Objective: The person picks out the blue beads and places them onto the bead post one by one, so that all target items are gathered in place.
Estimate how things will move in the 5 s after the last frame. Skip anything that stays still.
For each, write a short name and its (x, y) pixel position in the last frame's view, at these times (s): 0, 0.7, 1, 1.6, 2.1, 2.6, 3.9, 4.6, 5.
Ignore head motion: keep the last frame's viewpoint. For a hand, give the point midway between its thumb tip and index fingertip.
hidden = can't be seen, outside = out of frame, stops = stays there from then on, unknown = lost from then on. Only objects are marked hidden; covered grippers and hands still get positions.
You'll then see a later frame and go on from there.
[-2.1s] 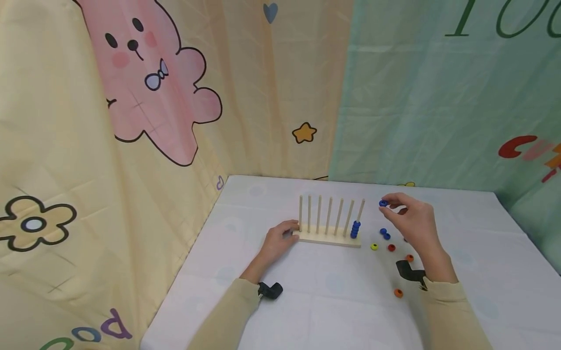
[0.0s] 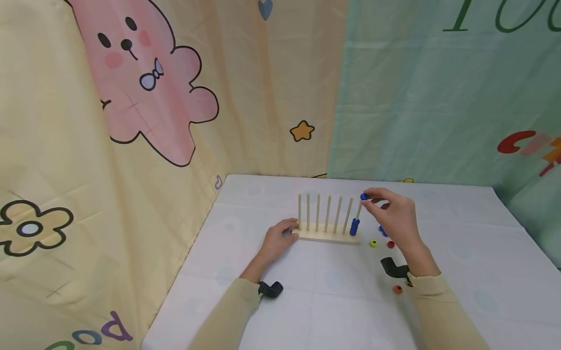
blue bead: (364, 196) (362, 197) (363, 198) (362, 201) (361, 202) (361, 205) (357, 213) stops
right hand: (363, 199) (361, 199) (361, 200) (360, 203) (359, 205) (359, 207) (356, 215) stops

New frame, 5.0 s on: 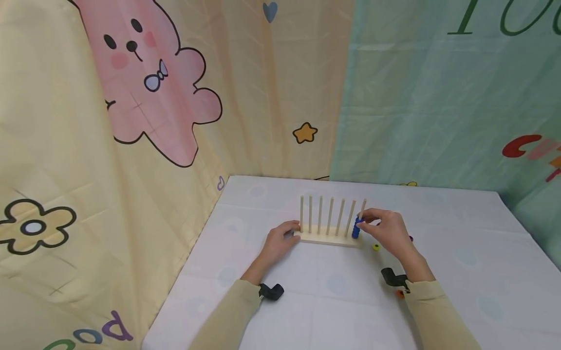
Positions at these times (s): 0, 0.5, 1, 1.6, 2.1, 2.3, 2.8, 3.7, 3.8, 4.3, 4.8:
blue bead: (384, 232) (384, 232) (384, 232) (384, 232) (385, 230) (385, 230) (384, 229) (387, 218) (388, 217) (389, 210) (388, 206)
right hand: (358, 222) (366, 218) (374, 217) (380, 224) (382, 232) (381, 233) (380, 233) (382, 221) (382, 219) (385, 212) (383, 208)

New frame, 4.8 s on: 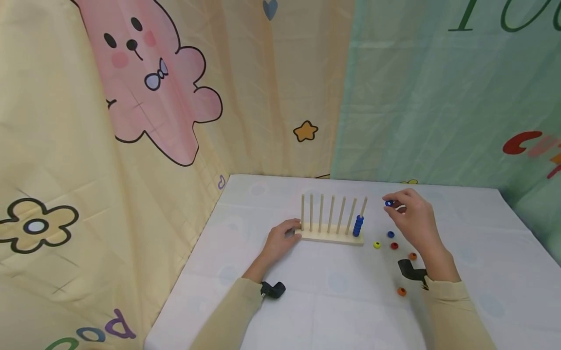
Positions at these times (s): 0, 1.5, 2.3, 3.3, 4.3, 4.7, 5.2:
blue bead: (389, 203) (376, 200) (371, 199) (366, 198) (365, 200) (364, 203) (364, 205)
right hand: (384, 206) (373, 202) (368, 201) (363, 199) (362, 202) (362, 204) (361, 207)

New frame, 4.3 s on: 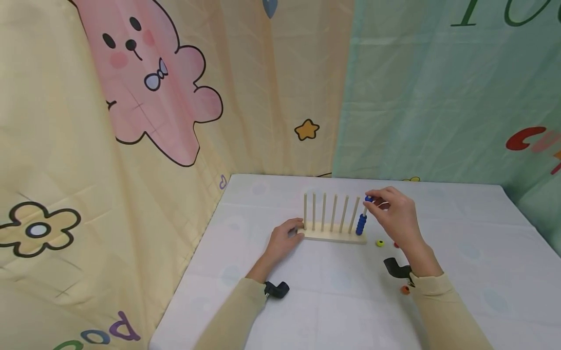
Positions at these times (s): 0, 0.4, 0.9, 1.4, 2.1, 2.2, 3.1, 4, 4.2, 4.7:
blue bead: (368, 198) (367, 201) (367, 203) (367, 207) (364, 212) stops
right hand: (365, 200) (365, 202) (364, 205) (364, 208) (362, 214) (361, 215) (364, 217) (386, 221) (390, 222) (392, 230)

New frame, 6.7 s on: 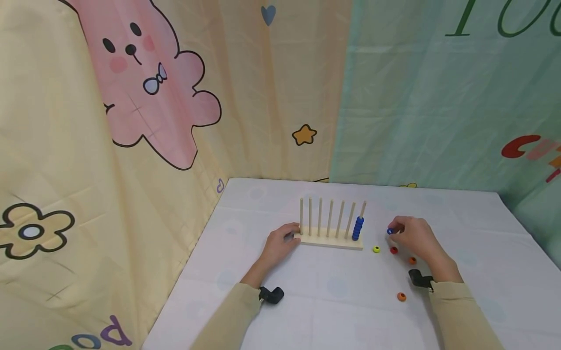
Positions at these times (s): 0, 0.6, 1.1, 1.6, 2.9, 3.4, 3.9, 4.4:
blue bead: (390, 231) (390, 225) (390, 217) (389, 213) (380, 206) (372, 203) (368, 201) (365, 200)
right hand: (388, 236) (388, 229) (389, 221) (387, 217) (378, 208) (370, 205) (366, 204) (363, 203)

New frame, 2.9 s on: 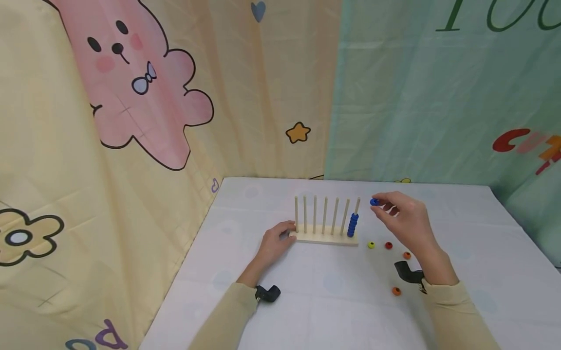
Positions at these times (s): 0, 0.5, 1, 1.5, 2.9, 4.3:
blue bead: (374, 202) (367, 200) (362, 198) (359, 198) (358, 201) (356, 209)
right hand: (373, 205) (365, 202) (360, 201) (357, 200) (356, 203) (354, 212)

